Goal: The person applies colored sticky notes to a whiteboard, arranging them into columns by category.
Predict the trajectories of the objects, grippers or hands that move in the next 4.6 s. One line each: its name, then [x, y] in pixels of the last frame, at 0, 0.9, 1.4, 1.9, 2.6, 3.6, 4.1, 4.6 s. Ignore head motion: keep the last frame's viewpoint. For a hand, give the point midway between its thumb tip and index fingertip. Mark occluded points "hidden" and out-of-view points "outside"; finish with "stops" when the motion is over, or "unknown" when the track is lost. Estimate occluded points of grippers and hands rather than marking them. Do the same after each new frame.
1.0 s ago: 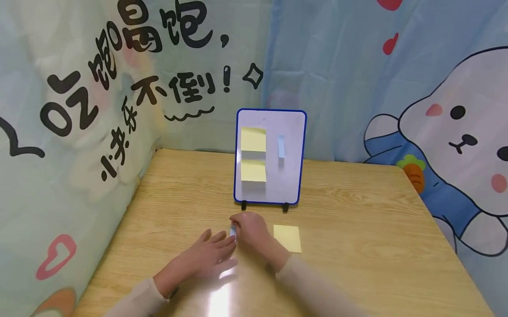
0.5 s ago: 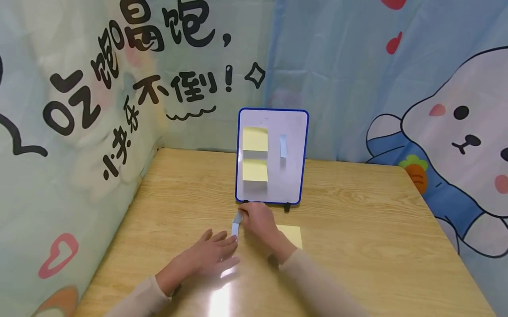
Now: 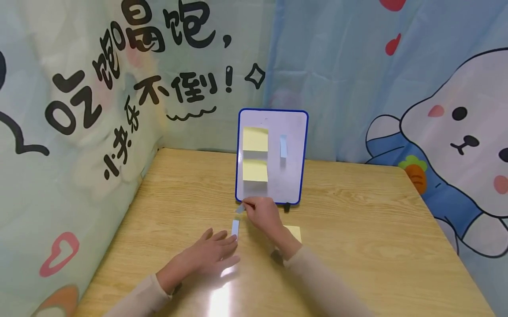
narrow light blue sticky note: [240, 209] [266, 211] [278, 198] [282, 185] [284, 165] [281, 175] stops
left hand: [256, 243] [250, 234] [239, 221] [234, 220] unknown
right hand: [260, 200] [284, 204] [295, 194] [300, 181] [301, 165] [296, 180] stops

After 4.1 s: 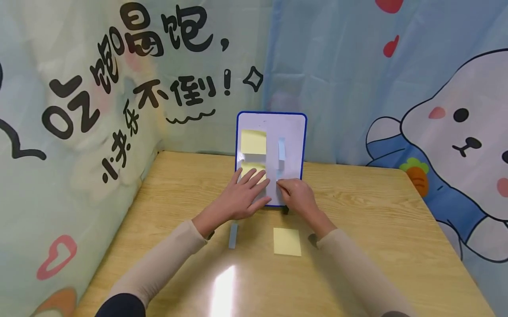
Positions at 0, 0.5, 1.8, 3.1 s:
left hand: [285, 188] [295, 184] [296, 186] [295, 189]

